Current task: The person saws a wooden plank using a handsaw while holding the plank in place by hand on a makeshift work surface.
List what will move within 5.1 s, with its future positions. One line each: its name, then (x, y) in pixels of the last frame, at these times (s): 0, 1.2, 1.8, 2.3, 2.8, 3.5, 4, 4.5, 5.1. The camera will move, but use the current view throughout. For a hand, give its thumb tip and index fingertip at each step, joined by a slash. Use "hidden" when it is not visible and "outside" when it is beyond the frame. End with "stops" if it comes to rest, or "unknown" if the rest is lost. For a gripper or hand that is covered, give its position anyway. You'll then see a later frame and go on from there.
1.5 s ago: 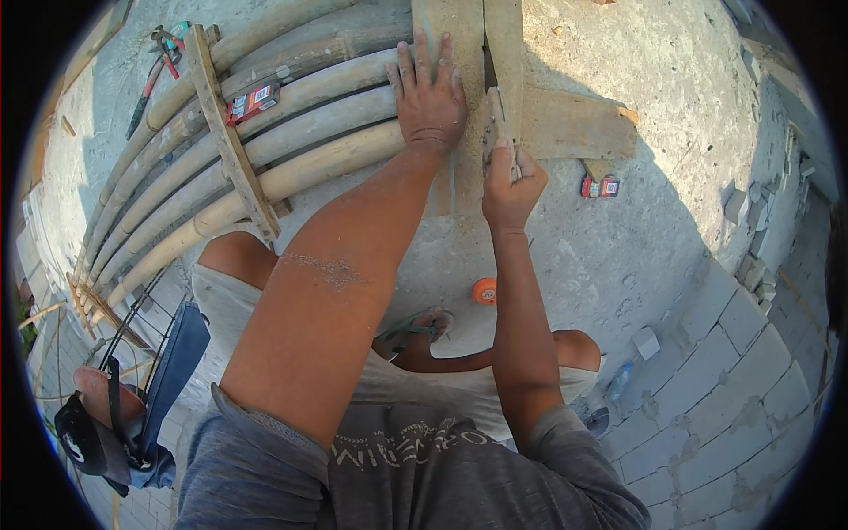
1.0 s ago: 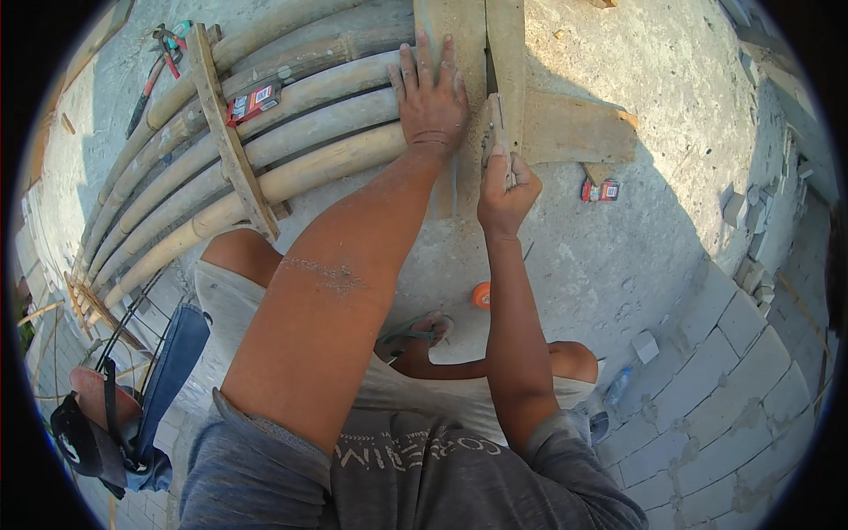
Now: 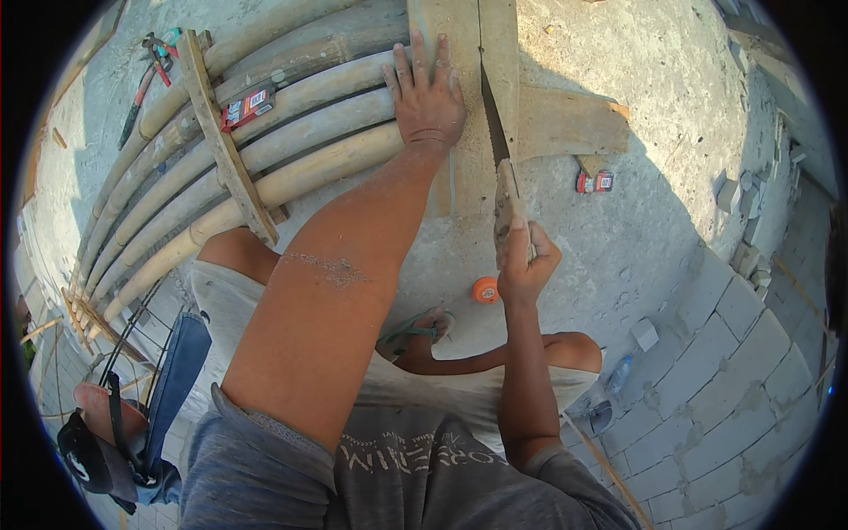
handsaw with wooden handle: (506, 178) (503, 123) (498, 80) (489, 62) (505, 103) (502, 163) (505, 189) (504, 181) (502, 76)
left hand: (458, 72)/(449, 34) (455, 65)/(446, 27) (459, 20)/outside (448, 53)/(427, 18) (450, 67)/(441, 27) (444, 68)/(433, 28) (444, 65)/(435, 26) (450, 62)/(439, 22) (456, 61)/(447, 24)
right hand: (516, 205)/(509, 235) (503, 161)/(501, 187) (501, 97)/(495, 102) (491, 88)/(481, 103) (508, 152)/(504, 183) (505, 201)/(494, 219) (504, 237)/(499, 260) (510, 211)/(501, 235) (506, 110)/(498, 139)

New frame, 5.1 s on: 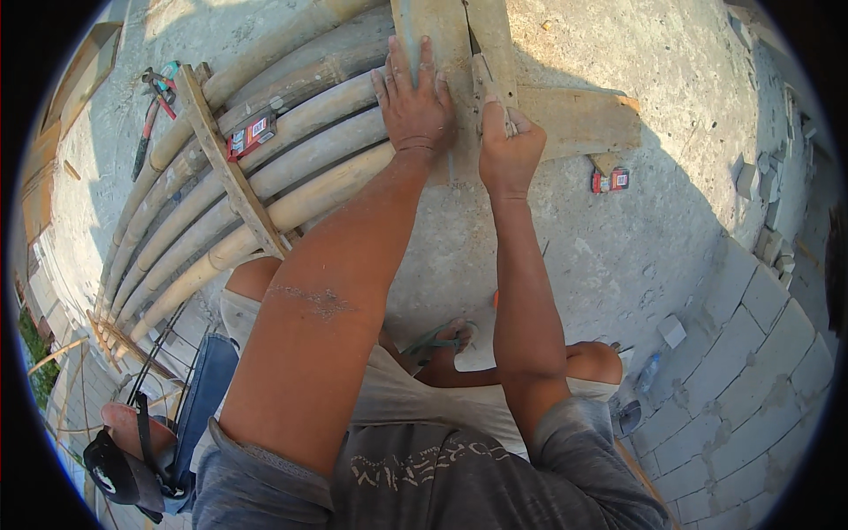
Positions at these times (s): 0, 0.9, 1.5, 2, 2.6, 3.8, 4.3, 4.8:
handsaw with wooden handle: (485, 79) (487, 113) (483, 113) (497, 104) (510, 122) (514, 122) (512, 113) (510, 139)
left hand: (438, 69)/(423, 32) (439, 68)/(422, 31) (435, 59)/(417, 23) (447, 52)/(423, 17) (448, 66)/(427, 30) (471, 65)/(456, 33) (471, 68)/(448, 35) (463, 69)/(441, 37)
right hand: (494, 114)/(489, 145) (493, 143)/(490, 168) (493, 144)/(489, 163) (498, 136)/(493, 157) (527, 172)/(522, 199) (534, 176)/(527, 204) (531, 167)/(524, 193) (533, 187)/(524, 212)

